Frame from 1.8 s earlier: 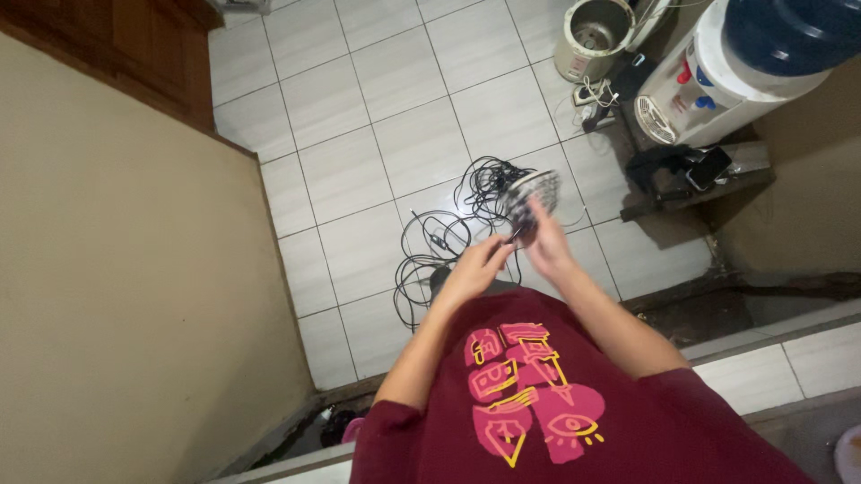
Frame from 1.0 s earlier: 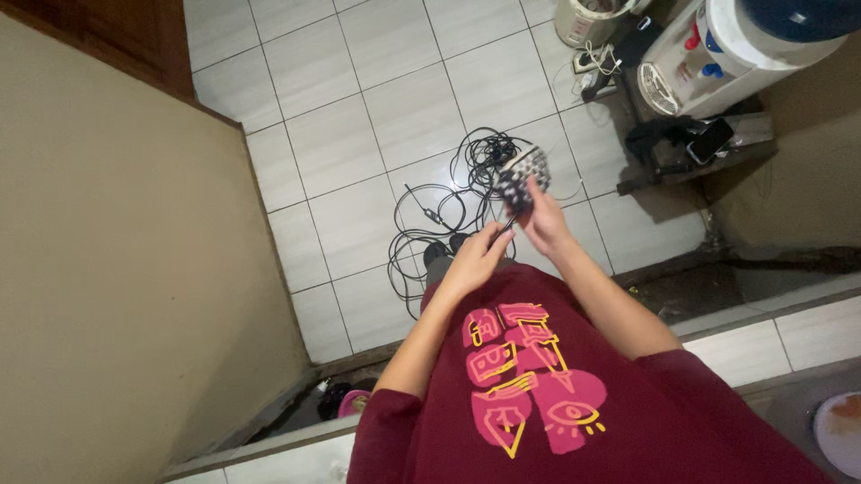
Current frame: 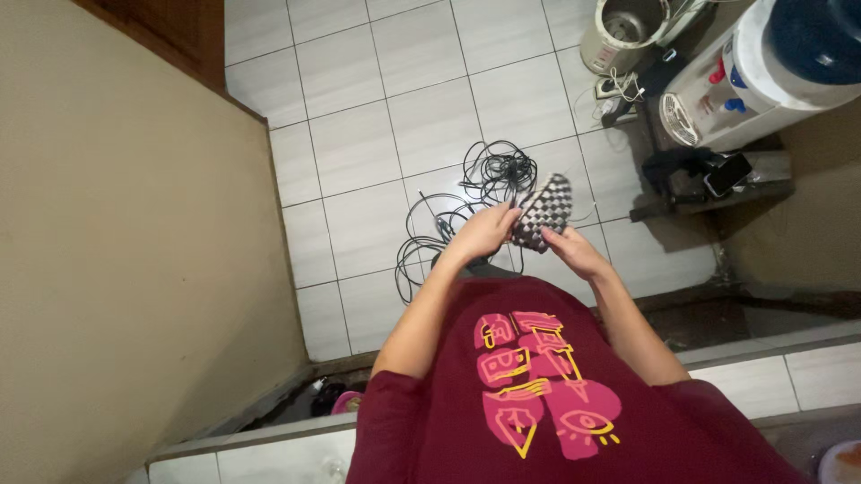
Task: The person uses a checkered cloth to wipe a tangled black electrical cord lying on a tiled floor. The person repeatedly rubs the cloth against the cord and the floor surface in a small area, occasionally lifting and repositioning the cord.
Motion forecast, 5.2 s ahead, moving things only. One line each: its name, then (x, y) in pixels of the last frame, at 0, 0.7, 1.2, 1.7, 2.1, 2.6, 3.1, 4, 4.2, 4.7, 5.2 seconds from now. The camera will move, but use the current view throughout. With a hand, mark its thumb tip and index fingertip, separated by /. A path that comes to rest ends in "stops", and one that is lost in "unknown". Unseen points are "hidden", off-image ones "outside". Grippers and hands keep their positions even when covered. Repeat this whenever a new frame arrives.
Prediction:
black and white checkered cloth: (543, 211) (542, 209) (530, 214) (589, 170) (537, 173) (574, 165) (577, 174) (497, 189) (496, 186) (516, 171) (587, 193)
tangled black electrical cord: (461, 212) (464, 216) (468, 221) (472, 221) (452, 221) (470, 226) (483, 223) (445, 247) (438, 245) (448, 231) (494, 219)
left hand: (517, 212)/(511, 223) (517, 226)/(514, 218) (513, 246)/(506, 257) (502, 272)/(501, 278) (498, 238)/(495, 241) (484, 233)/(482, 241) (488, 241)/(486, 250) (487, 215)/(485, 224) (489, 223)/(485, 222) (497, 240)/(499, 232) (498, 271)/(498, 277)
right hand: (547, 229)/(534, 230) (552, 214)/(522, 211) (537, 225)/(517, 225) (584, 166)/(575, 166) (522, 181)/(513, 176) (565, 149)/(555, 154) (578, 149)/(572, 155) (494, 178)/(487, 186) (485, 178)/(480, 182) (519, 179)/(506, 173) (583, 184)/(575, 192)

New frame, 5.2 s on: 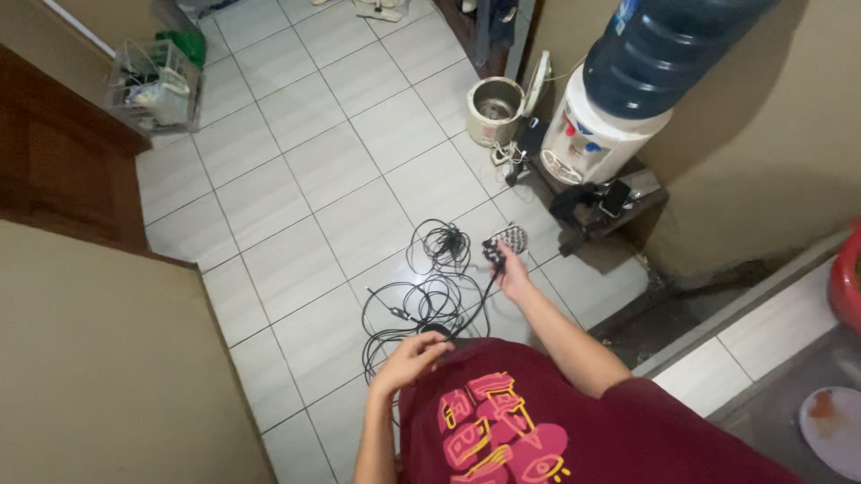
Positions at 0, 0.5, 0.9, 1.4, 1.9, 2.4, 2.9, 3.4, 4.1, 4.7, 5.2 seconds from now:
black and white checkered cloth: (504, 245) (472, 252) (469, 259) (475, 256) (451, 282) (464, 273) (484, 278) (456, 261) (469, 261) (458, 268) (496, 269)
tangled black electrical cord: (430, 293) (422, 295) (414, 298) (411, 302) (398, 317) (406, 307) (423, 301) (410, 300) (410, 301) (406, 306) (421, 297)
left hand: (445, 344)/(447, 349) (455, 327)/(455, 333) (451, 325)/(454, 331) (458, 332)/(457, 341) (451, 320)/(451, 322) (451, 319)/(458, 329) (474, 347)/(474, 358) (463, 300)/(464, 308) (469, 333)/(468, 306) (446, 301)/(445, 305) (436, 309)/(434, 318)
right hand: (498, 239)/(495, 247) (470, 252)/(465, 256) (470, 258)/(465, 268) (477, 243)/(467, 252) (455, 278)/(444, 288) (475, 263)/(457, 272) (484, 264)/(476, 275) (456, 270)/(452, 275) (467, 260)/(463, 264) (458, 269)/(450, 271) (486, 265)/(483, 267)

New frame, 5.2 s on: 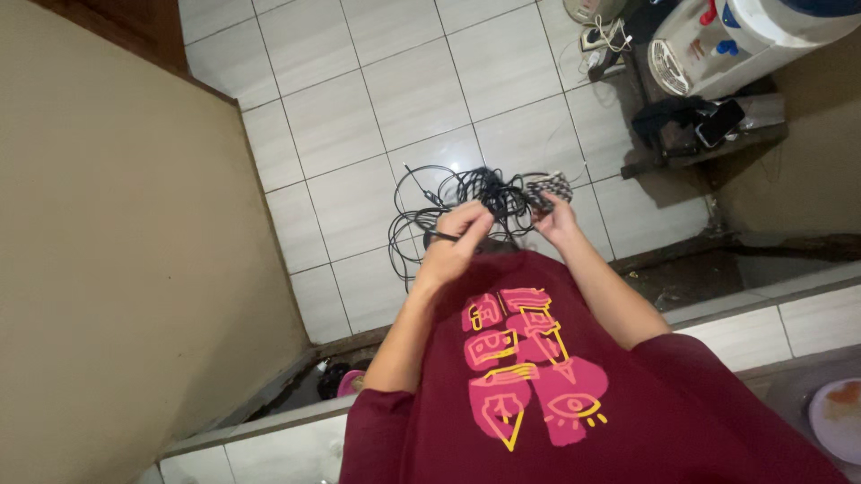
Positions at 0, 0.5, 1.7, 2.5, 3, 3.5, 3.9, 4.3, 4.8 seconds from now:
black and white checkered cloth: (548, 191) (544, 182) (519, 138) (537, 118) (582, 142) (596, 159) (470, 170) (473, 177) (454, 193)
tangled black electrical cord: (464, 202) (457, 213) (429, 204) (435, 190) (432, 183) (413, 180) (396, 193) (414, 208) (425, 219)
left hand: (487, 217)/(481, 227) (442, 187)/(453, 200) (427, 239)/(445, 235) (412, 221)/(433, 227) (401, 163)/(411, 163) (395, 151)/(404, 138) (450, 168)/(462, 165) (455, 168)/(459, 151) (451, 176)/(456, 165)
right hand: (538, 184)/(534, 185) (536, 199)/(532, 189) (519, 143)/(515, 144) (568, 140)/(540, 145) (613, 164)/(590, 163) (598, 163)/(591, 159) (473, 206)/(469, 189) (479, 208)/(471, 190) (443, 221)/(440, 207)

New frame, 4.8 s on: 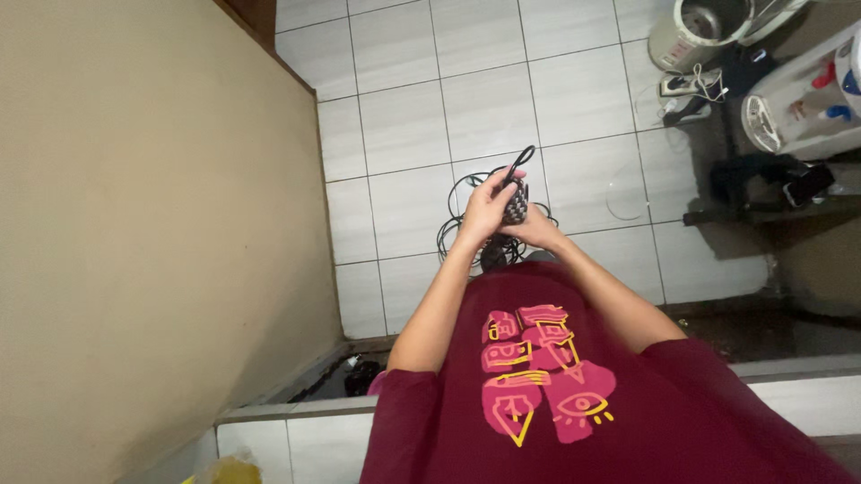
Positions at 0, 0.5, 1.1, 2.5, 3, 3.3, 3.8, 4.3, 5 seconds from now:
black and white checkered cloth: (514, 202) (550, 173) (561, 175) (603, 177) (596, 179) (584, 186) (604, 171) (560, 190) (547, 198)
tangled black electrical cord: (482, 222) (481, 211) (484, 209) (512, 198) (504, 176) (501, 179) (515, 182) (491, 190) (489, 213)
left hand: (515, 184)/(522, 174) (525, 213)/(534, 221) (532, 217)/(534, 227) (482, 231)/(484, 237) (492, 232)/(496, 229) (515, 241)/(519, 239) (484, 256)/(488, 257) (524, 244)/(524, 245) (524, 247)/(524, 257)
right hand: (498, 228)/(496, 213) (557, 163)/(548, 168) (573, 159)/(562, 165) (612, 159)/(595, 165) (606, 163)/(585, 168) (588, 171)/(576, 178) (611, 155)/(601, 159) (559, 174)/(547, 187) (536, 174)/(529, 185)

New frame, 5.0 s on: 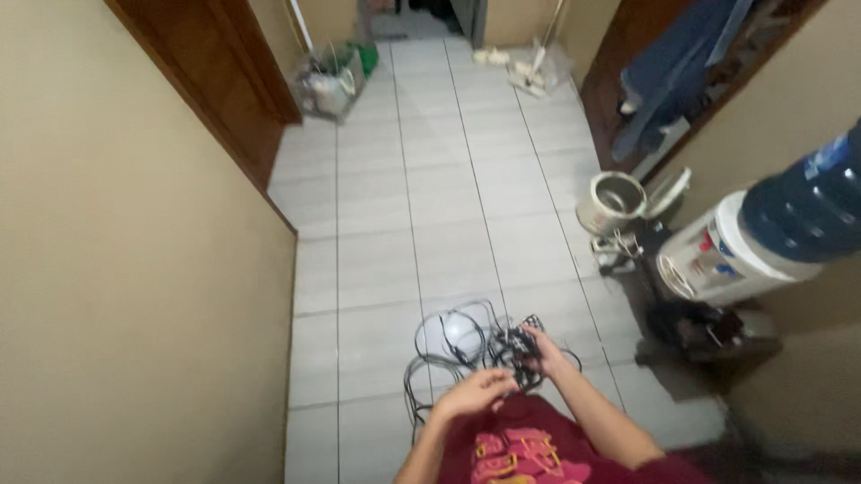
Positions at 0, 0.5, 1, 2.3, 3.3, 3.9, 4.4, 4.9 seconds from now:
black and white checkered cloth: (526, 340) (515, 314) (537, 284) (554, 281) (508, 303) (499, 330) (524, 313) (537, 302)
tangled black electrical cord: (478, 352) (454, 346) (448, 341) (448, 364) (449, 360) (447, 360) (455, 360) (458, 363)
left hand: (514, 385)/(513, 395) (499, 355)/(498, 366) (487, 333)/(490, 343) (488, 350)/(490, 363) (479, 346)/(483, 357) (480, 352)/(481, 365) (498, 366)/(499, 376) (500, 363)/(500, 373)
right hand: (515, 318)/(510, 328) (510, 293)/(504, 301) (545, 260)/(538, 263) (550, 275)/(541, 273) (499, 310)/(495, 320) (498, 331)/(493, 344) (526, 298)/(517, 303) (542, 297)/(529, 303)

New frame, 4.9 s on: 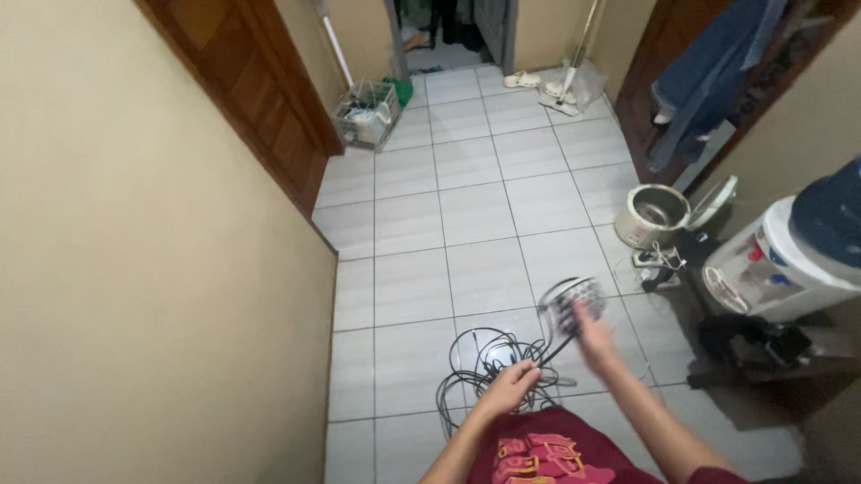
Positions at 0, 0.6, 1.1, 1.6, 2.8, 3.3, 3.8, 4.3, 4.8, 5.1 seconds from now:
black and white checkered cloth: (574, 308) (614, 310) (579, 320) (562, 330) (639, 290) (618, 313) (582, 315) (541, 333) (503, 316) (535, 332)
tangled black electrical cord: (495, 370) (523, 366) (521, 367) (509, 375) (532, 368) (514, 369) (505, 369) (478, 368) (461, 375) (481, 359)
left hand: (538, 369)/(538, 380) (534, 370)/(534, 382) (536, 379)/(537, 390) (543, 376)/(545, 388) (538, 382)/(536, 399) (527, 382)/(524, 397) (507, 373)/(508, 387) (501, 369)/(499, 385) (508, 340)/(514, 356) (525, 371)/(521, 383)
right hand: (579, 302)/(566, 309) (599, 310)/(589, 310) (565, 324)/(558, 325) (553, 339)/(551, 339) (640, 282)/(624, 290) (613, 289)/(599, 295) (575, 291)/(562, 296) (546, 305)/(536, 311) (503, 307)/(498, 324) (533, 301)/(521, 310)

